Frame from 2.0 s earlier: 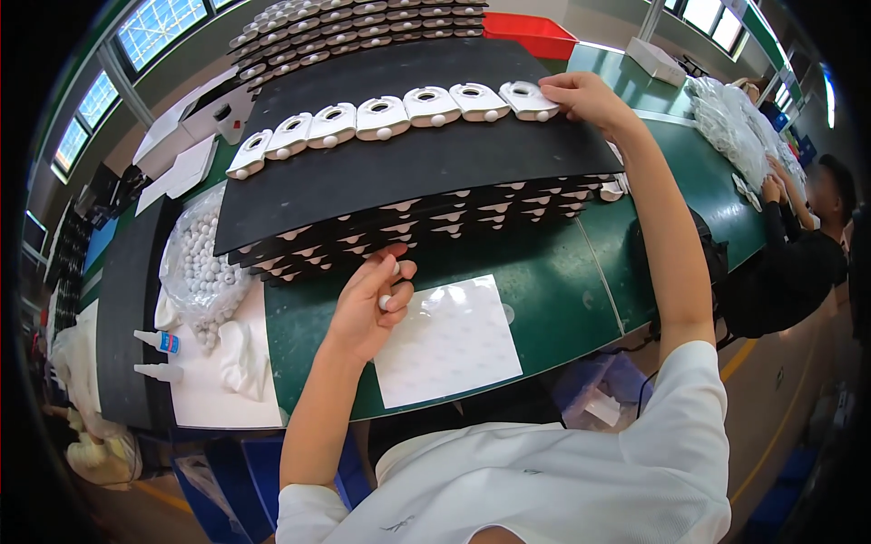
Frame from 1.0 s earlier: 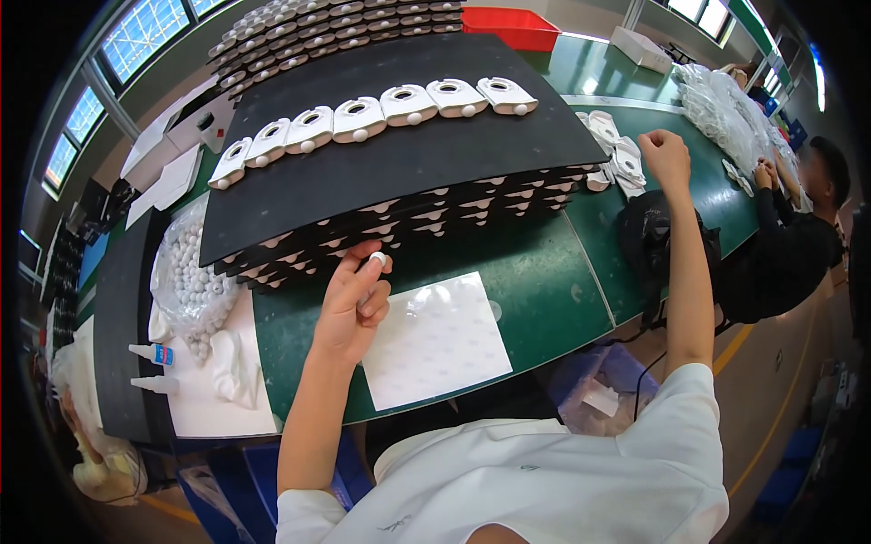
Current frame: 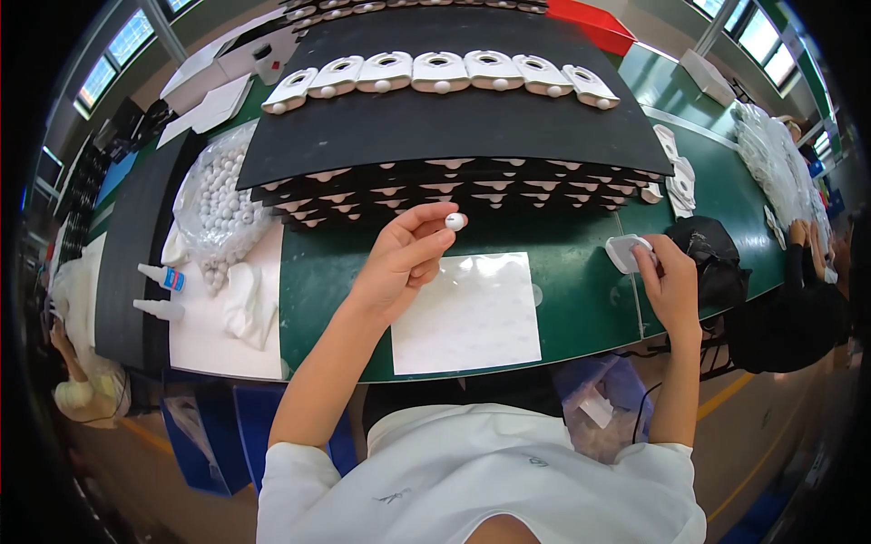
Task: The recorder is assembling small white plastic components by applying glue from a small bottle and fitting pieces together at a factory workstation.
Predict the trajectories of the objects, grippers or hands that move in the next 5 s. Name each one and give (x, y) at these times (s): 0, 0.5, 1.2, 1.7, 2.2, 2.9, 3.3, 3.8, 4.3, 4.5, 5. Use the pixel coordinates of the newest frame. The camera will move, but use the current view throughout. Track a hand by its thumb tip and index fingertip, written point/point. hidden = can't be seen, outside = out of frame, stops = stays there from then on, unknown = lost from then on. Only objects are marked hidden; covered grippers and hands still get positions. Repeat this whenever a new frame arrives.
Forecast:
white plastic housing with round hole: (627, 253) (504, 265) (466, 270) (501, 254) (527, 236) (513, 279) (619, 93) stops
small white plastic ball: (455, 220) (442, 211) (439, 208) (449, 216) (476, 249) (469, 308) (566, 195) (632, 110) (631, 105) stops
small white plastic ball: hidden hidden hidden hidden hidden hidden (418, 259) (430, 244) (430, 245) (427, 243) (429, 234)
left hand: (448, 233)/(453, 209) (434, 213)/(447, 204) (431, 212)/(442, 196) (444, 226)/(450, 209) (469, 255)/(473, 241) (470, 307)/(486, 233) (438, 225)/(456, 218) (426, 222)/(443, 209) (429, 233)/(443, 210) (432, 240)/(440, 209) (419, 212)/(445, 228)
right hand: (642, 253)/(645, 247) (524, 279)/(517, 265) (486, 275)/(483, 266) (500, 263)/(494, 249) (532, 241)/(519, 222) (513, 272)/(509, 265) (647, 106)/(650, 77) (628, 80)/(628, 76) (576, 98)/(583, 66) (634, 76)/(637, 54) (643, 190)/(658, 189)

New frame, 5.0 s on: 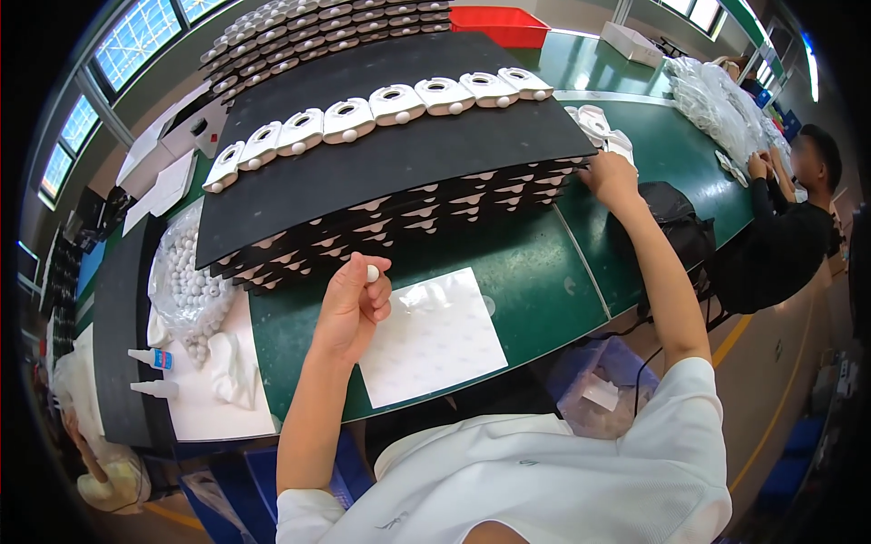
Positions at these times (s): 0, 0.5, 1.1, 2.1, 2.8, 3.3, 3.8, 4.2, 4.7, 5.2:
white plastic housing with round hole: (588, 166) (602, 181) (405, 298) (460, 249) (440, 264) (241, 197) (220, 220) stops
small white plastic ball: (370, 273) (380, 251) (370, 243) (400, 264) (417, 300) (262, 234) (223, 243) (213, 248) stops
left hand: (356, 256)/(384, 264) (371, 257)/(379, 245) (365, 254)/(368, 232) (397, 274)/(393, 254) (436, 316)/(399, 306) (320, 281)/(338, 255) (299, 266)/(348, 257) (286, 274)/(328, 260) (132, 275)/(129, 266) (200, 245)/(175, 250)
right hand: (581, 174)/(595, 169) (617, 198)/(615, 179) (428, 304)/(423, 292) (463, 259)/(452, 241) (450, 277)/(436, 259) (258, 190)/(260, 152) (228, 208)/(239, 183) (460, 89)/(454, 70) (619, 182)/(635, 159) (607, 180)/(614, 181)

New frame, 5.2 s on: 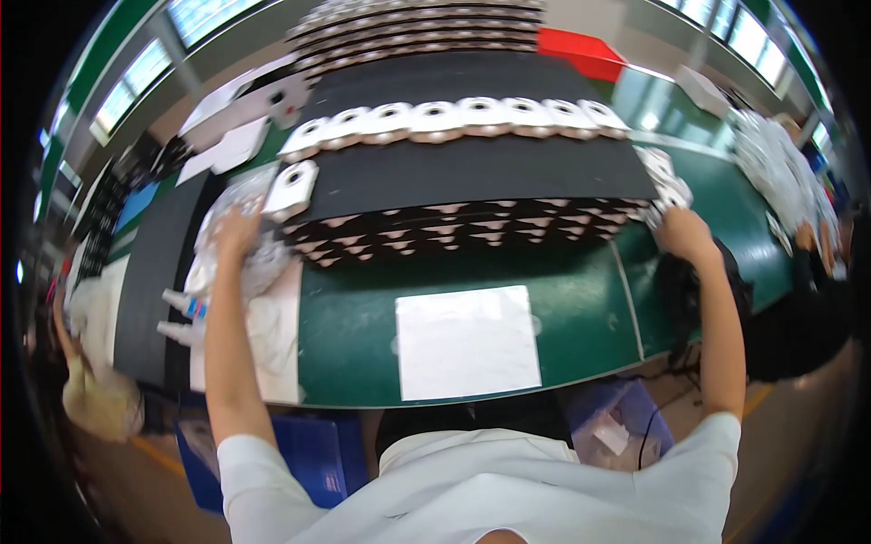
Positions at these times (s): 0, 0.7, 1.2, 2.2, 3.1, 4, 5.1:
white plastic housing with round hole: (661, 211) (601, 270) (601, 269) (561, 286) (467, 301) (523, 268) (513, 270)
small white plastic ball: hidden hidden hidden (335, 270) (434, 260) (459, 278) (471, 296)
handful of small white balls: hidden hidden hidden (322, 319) (410, 298) (427, 294) (442, 297)
left hand: (258, 207)/(231, 207) (279, 184)/(263, 174) (264, 190)/(255, 193) (318, 265)/(339, 268) (431, 263)/(437, 252) (458, 279)/(459, 275) (471, 299)/(464, 298)
right hand: (665, 226)/(671, 228) (616, 277)/(609, 273) (615, 279)/(611, 271) (571, 296)/(569, 289) (481, 307)/(481, 300) (524, 277)/(512, 259) (510, 280)/(505, 264)

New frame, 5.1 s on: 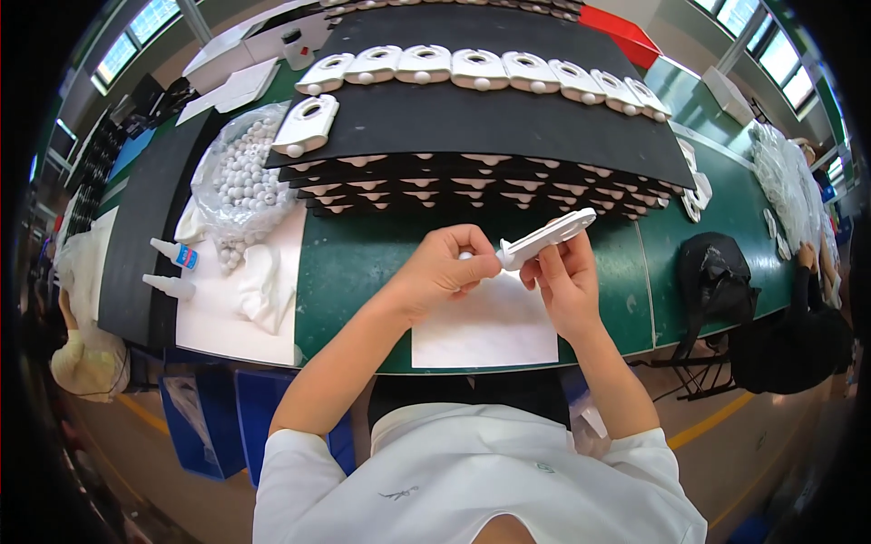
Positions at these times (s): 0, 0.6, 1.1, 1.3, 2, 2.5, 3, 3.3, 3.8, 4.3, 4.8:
white plastic housing with round hole: (547, 237) (365, 113) stops
white plastic housing with round hole: hidden hidden hidden hidden (667, 200) (657, 207) (646, 244) (652, 242) (495, 263) (486, 268) (502, 261)
small white plastic ball: (501, 258) (364, 141) stops
small white plastic ball: hidden hidden hidden hidden hidden (444, 226) (467, 229) (479, 226) (459, 203) (463, 206) (466, 208)
handful of small white balls: (465, 257) (431, 249) (428, 256) (432, 265) (423, 257) (425, 262) (434, 270) (434, 273) (427, 254) (425, 258) (434, 260)
left hand: (498, 263)/(489, 260) (432, 195)/(453, 207) (445, 214)/(453, 206) (453, 211)/(469, 214) (438, 204)/(454, 205) (430, 201)/(452, 225) (456, 216)/(480, 215) (469, 231)/(479, 212) (447, 199)/(462, 203) (457, 213)/(464, 197) (458, 210)/(475, 204)
right hand: (543, 247)/(539, 229) (383, 93)/(391, 80) (637, 93)/(632, 76) (701, 171)/(702, 149) (679, 191)/(679, 157) (655, 223)/(661, 213) (644, 269)/(661, 266) (661, 262)/(662, 256) (520, 272)/(514, 263) (504, 272)/(501, 265) (514, 267)/(509, 254)

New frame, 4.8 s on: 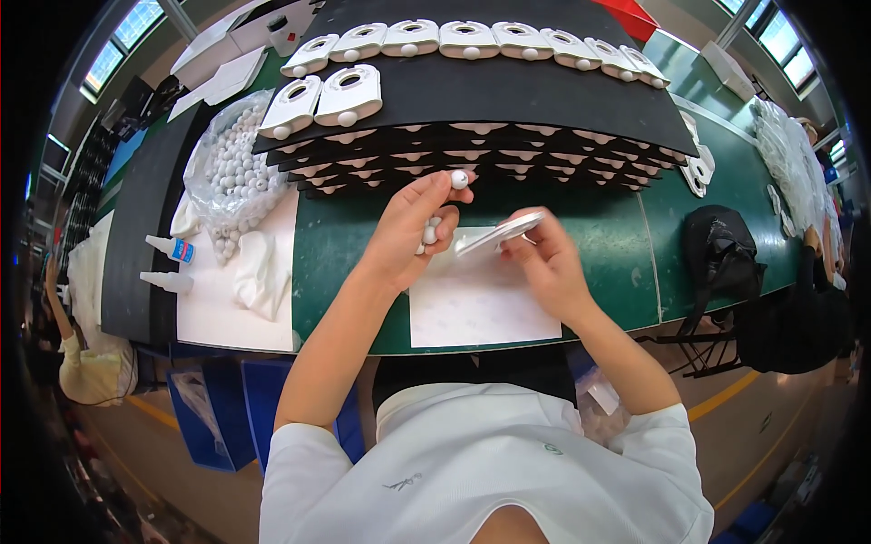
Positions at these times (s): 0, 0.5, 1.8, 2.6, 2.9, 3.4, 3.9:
white plastic housing with round hole: (499, 234) (545, 205) (414, 83) stops
white plastic housing with round hole: hidden hidden (702, 172) (692, 173) (690, 166) (664, 223) (539, 236)
small white plastic ball: (459, 180) (494, 215) (415, 106) stops
handful of small white balls: (429, 235) (445, 248) (415, 217) (424, 218) (423, 218) (434, 225) (430, 231)
left hand: (451, 182)/(469, 176) (487, 224)/(489, 209) (414, 171)/(431, 178) (424, 169)/(445, 192) (424, 168)/(443, 191) (451, 196)/(459, 191) (457, 193)/(466, 170)
right hand: (512, 240)/(507, 226) (550, 212)/(535, 197) (432, 67)/(439, 62) (699, 192)/(697, 171) (697, 181)/(696, 170) (699, 222)/(690, 216) (561, 254)/(556, 236)

